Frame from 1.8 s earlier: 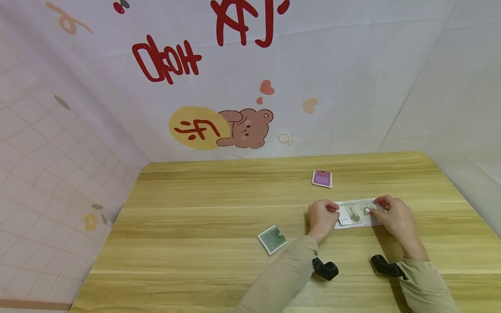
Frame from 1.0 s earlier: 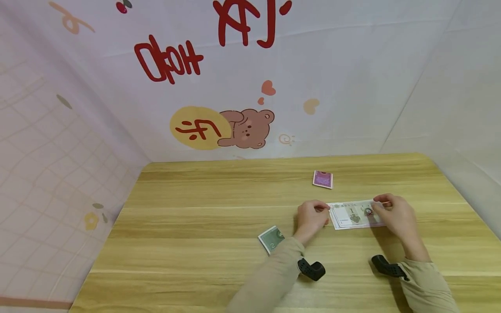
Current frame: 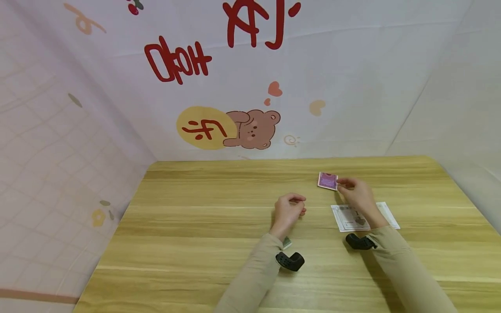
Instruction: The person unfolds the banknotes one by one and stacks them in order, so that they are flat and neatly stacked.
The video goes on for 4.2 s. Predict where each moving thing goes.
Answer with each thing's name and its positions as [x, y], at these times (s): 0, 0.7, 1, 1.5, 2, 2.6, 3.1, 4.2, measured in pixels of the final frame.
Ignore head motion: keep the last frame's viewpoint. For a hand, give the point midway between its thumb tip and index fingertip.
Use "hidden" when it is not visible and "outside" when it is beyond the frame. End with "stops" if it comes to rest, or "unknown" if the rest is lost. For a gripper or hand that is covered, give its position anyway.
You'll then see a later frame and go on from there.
purple banknote: [328, 181] [319, 184] [317, 185] [317, 185] [317, 188] [314, 189] [317, 191] [329, 202]
left hand: [306, 203] [305, 199] [308, 193] [313, 188] [313, 188] [313, 189] [320, 191] [312, 199]
right hand: [340, 185] [327, 188] [326, 189] [326, 189] [323, 194] [315, 191] [318, 189] [350, 197]

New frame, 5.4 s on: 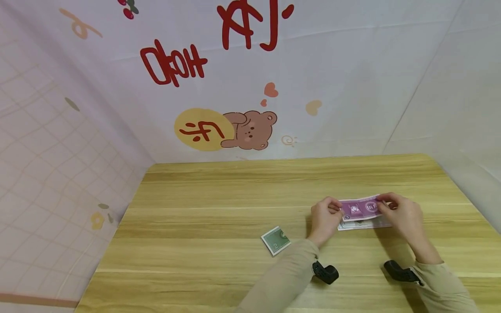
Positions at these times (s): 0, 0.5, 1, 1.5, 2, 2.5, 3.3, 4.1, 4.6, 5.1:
green banknote: [276, 241] [276, 241] [276, 241] [276, 241] [276, 241] [276, 241] [275, 240] [272, 227] [272, 228] [274, 224]
left hand: [344, 211] [348, 213] [347, 215] [344, 216] [335, 216] [308, 207] [271, 211] [264, 222] [268, 226] [268, 218]
right hand: [381, 203] [380, 206] [378, 210] [377, 211] [369, 210] [331, 216] [287, 239] [282, 231] stops

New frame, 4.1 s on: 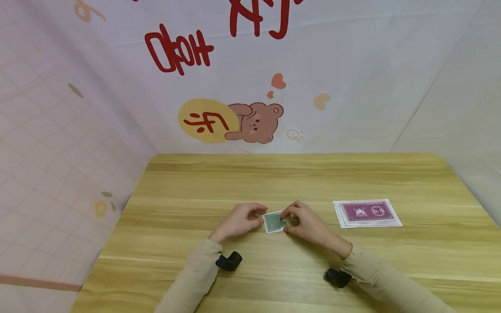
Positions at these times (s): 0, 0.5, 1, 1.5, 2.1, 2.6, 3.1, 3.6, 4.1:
green banknote: [275, 222] [274, 223] [276, 219] [282, 214] [292, 208] [311, 207] [339, 208] [364, 206] [367, 210]
left hand: [266, 216] [270, 220] [270, 213] [280, 207] [278, 202] [291, 205] [321, 208] [345, 206] [350, 208]
right hand: [284, 226] [284, 226] [283, 225] [283, 216] [309, 209] [333, 208] [360, 205] [385, 203] [385, 209]

